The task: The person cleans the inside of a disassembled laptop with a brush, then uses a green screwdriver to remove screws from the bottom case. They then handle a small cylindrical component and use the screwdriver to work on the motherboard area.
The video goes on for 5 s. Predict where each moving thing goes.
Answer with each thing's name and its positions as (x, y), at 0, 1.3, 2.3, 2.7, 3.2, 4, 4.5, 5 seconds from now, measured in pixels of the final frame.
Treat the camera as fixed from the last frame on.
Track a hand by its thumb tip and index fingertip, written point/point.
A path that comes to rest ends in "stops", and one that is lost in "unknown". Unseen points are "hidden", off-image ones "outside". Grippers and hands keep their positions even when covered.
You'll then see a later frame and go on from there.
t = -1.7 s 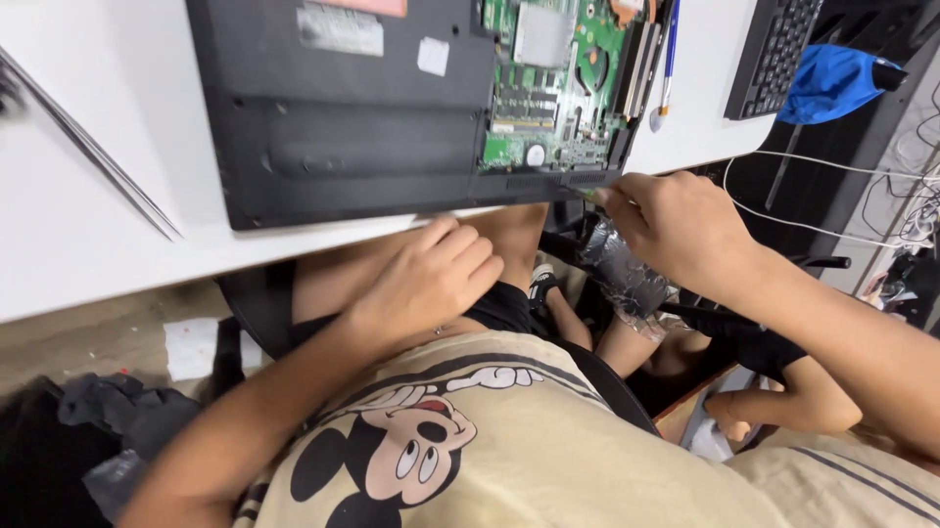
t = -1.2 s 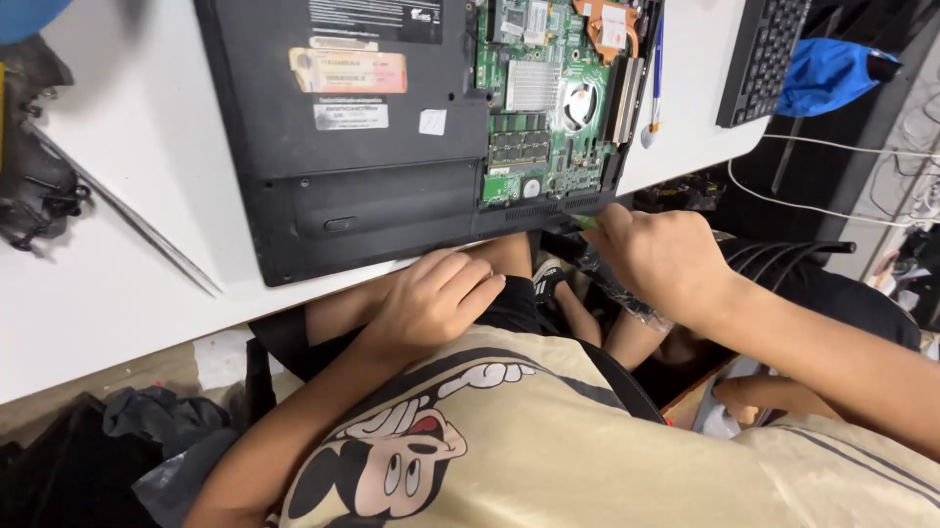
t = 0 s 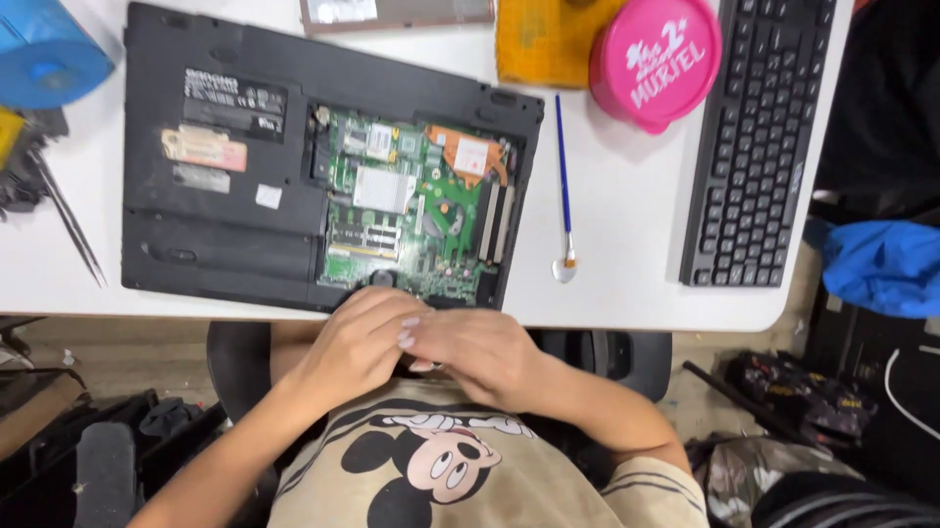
green screwdriver: hidden (413, 373) (421, 346) (407, 347) (410, 346) (406, 353) (422, 350) (424, 347)
left hand: (407, 332)/(424, 321) (431, 337)/(423, 322) (413, 329)/(422, 317) (410, 314)/(412, 313) (406, 330)/(416, 316) (410, 317)/(414, 316) (418, 331)/(422, 310) (405, 326)/(414, 321)
right hand: (428, 365)/(397, 347) (387, 366)/(364, 349) (417, 340)/(400, 336) (407, 356)/(383, 330) (401, 333)/(387, 331) (399, 337)/(383, 339) (417, 329)/(404, 332) (411, 334)/(396, 333)

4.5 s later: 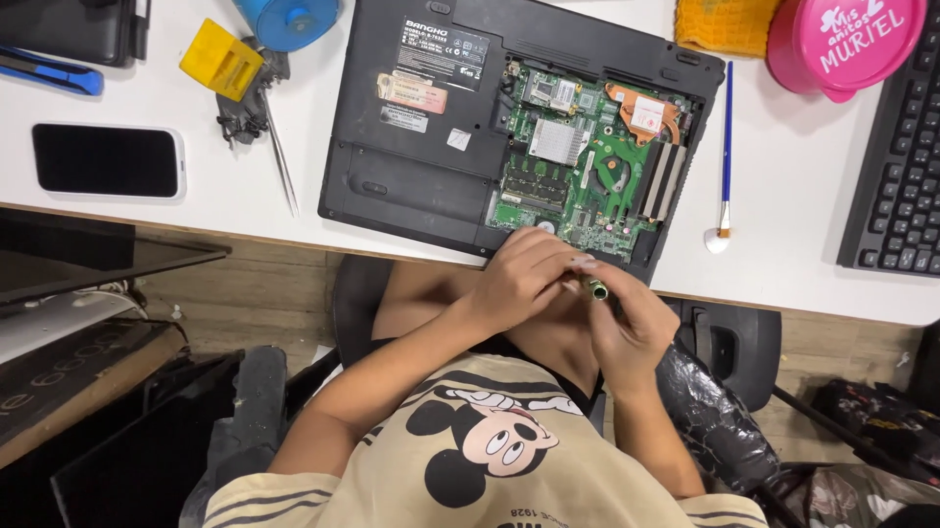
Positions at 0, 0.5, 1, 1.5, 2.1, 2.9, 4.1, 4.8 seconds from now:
left hand: (585, 277)/(586, 259) (574, 270)/(579, 269) (561, 258)/(576, 242) (530, 244)/(557, 243) (520, 180)/(547, 178) (574, 275)/(557, 276) (576, 288)/(587, 267) (556, 258)/(567, 255)
right hand: (590, 272)/(584, 270) (583, 277)/(576, 271) (581, 276)/(590, 273) (588, 287)/(574, 270) (579, 273)/(591, 270) (592, 289)/(583, 276) stops

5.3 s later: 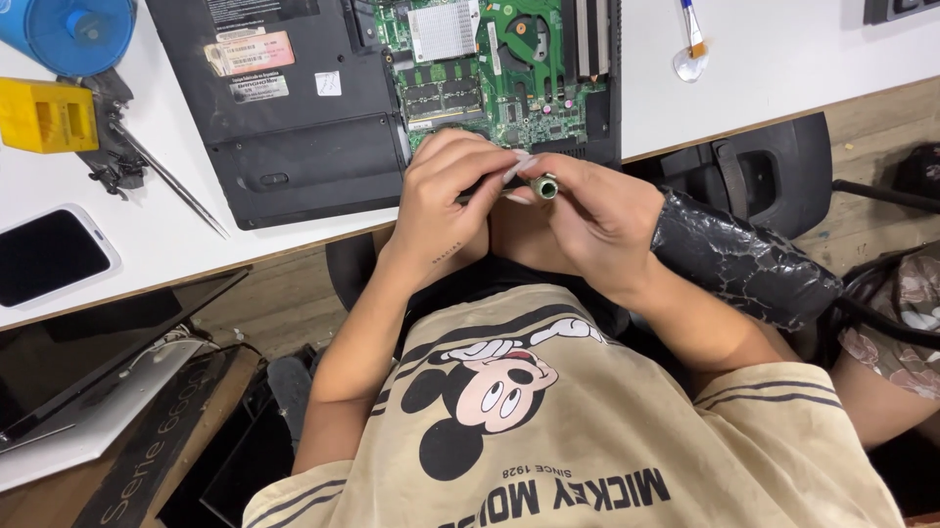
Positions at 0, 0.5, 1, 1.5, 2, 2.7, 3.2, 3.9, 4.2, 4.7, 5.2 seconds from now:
green screwdriver: (545, 186) (546, 175) (533, 183) (533, 187) (534, 201) (528, 209) (528, 210) (529, 200) (522, 202) (532, 200) (533, 192)
left hand: (509, 167)/(516, 160) (525, 169)/(515, 166) (515, 163)/(528, 168) (530, 190)/(526, 163) (521, 170)/(518, 177) (519, 180)/(525, 184) (514, 181)/(516, 183) (526, 174)/(528, 170) (523, 182)/(529, 176) (512, 169)/(490, 193) (526, 175)/(524, 166)
right hand: (536, 178)/(528, 173) (525, 189)/(491, 170) (518, 189)/(504, 184) (507, 179)/(509, 175) (541, 194)/(504, 203) (527, 196)/(511, 190) (510, 209)/(505, 191) (529, 186)/(514, 180) (531, 182)/(510, 177) (536, 190)/(491, 195) (532, 180)/(513, 192)

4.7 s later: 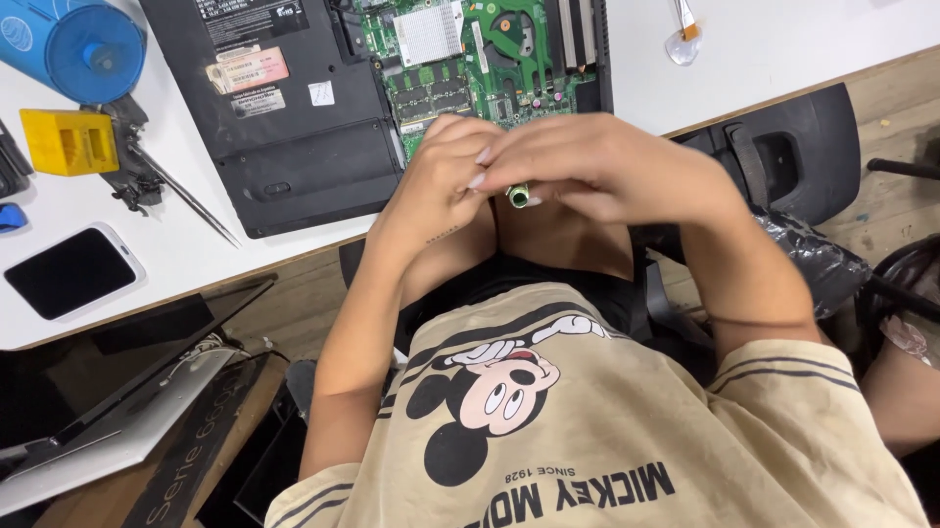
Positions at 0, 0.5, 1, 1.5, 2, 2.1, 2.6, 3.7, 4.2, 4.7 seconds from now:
green screwdriver: (517, 195) (521, 187) (516, 185) (547, 158) (529, 171) (530, 181) (527, 190) (697, 58) (683, 73) (693, 70)
left hand: (505, 166)/(486, 192) (517, 171)/(516, 162) (504, 163)/(514, 177) (479, 156)/(491, 143) (521, 188)/(509, 163) (524, 191)/(511, 165) (508, 167)/(517, 167) unknown
right hand: (521, 185)/(475, 192) (519, 175)/(501, 188) (527, 171)/(498, 174) (518, 170)/(524, 151) (522, 178)/(500, 179) (506, 194)/(499, 188) (514, 191)/(500, 193) (729, 8)/(687, 23) (695, 30)/(660, 43) (714, 40)/(673, 53)

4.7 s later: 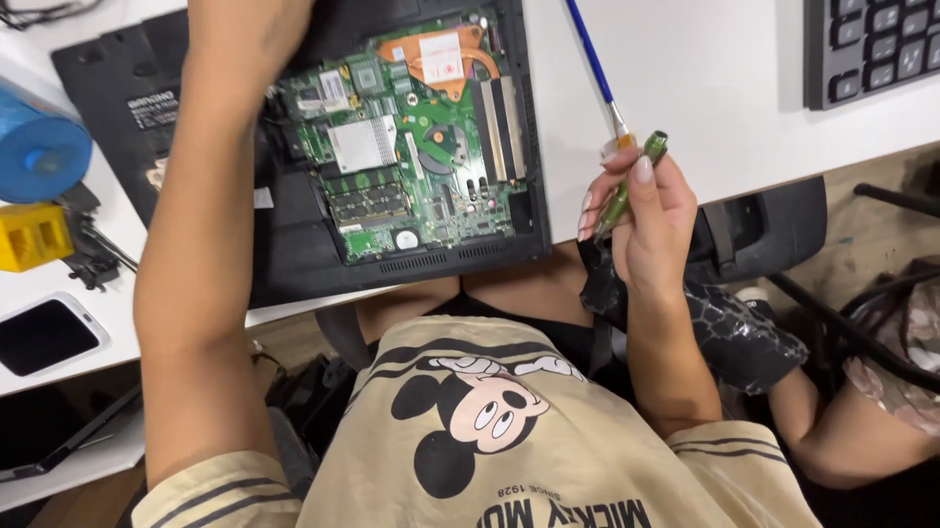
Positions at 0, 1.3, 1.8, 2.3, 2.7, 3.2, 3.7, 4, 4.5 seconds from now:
green screwdriver: (627, 188) (634, 199) (636, 209) (636, 207) (644, 193) (694, 183) (694, 180) (687, 176) (680, 178)
right hand: (645, 165)/(611, 167) (646, 186)/(611, 189) (653, 213)/(608, 204) (663, 211)/(624, 200) (678, 195)/(645, 184) (742, 172)/(690, 171) (746, 167)/(691, 167) (734, 163)/(686, 165) (724, 163)/(676, 166)

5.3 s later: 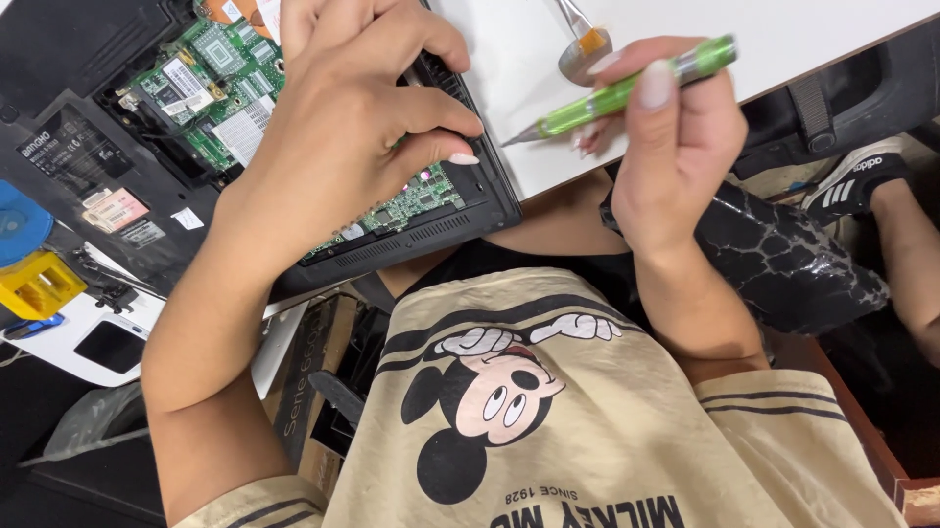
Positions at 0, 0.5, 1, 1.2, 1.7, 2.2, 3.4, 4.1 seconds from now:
green screwdriver: (623, 94) (578, 112) (580, 112) (579, 117) (593, 120) (588, 126) (536, 137) (442, 179)
left hand: (488, 147)/(476, 128) (491, 144)/(466, 113) (491, 143)/(460, 124) (492, 138)/(458, 125) (486, 116)/(457, 134) (491, 131)/(461, 129) (430, 177)/(423, 178) (445, 223)/(416, 202)
right hand: (658, 74)/(616, 72) (606, 110)/(575, 95) (602, 109)/(570, 97) (595, 117)/(566, 101) (608, 122)/(580, 105) (601, 127)/(573, 113) (490, 150)/(522, 121) (428, 141)/(471, 129)

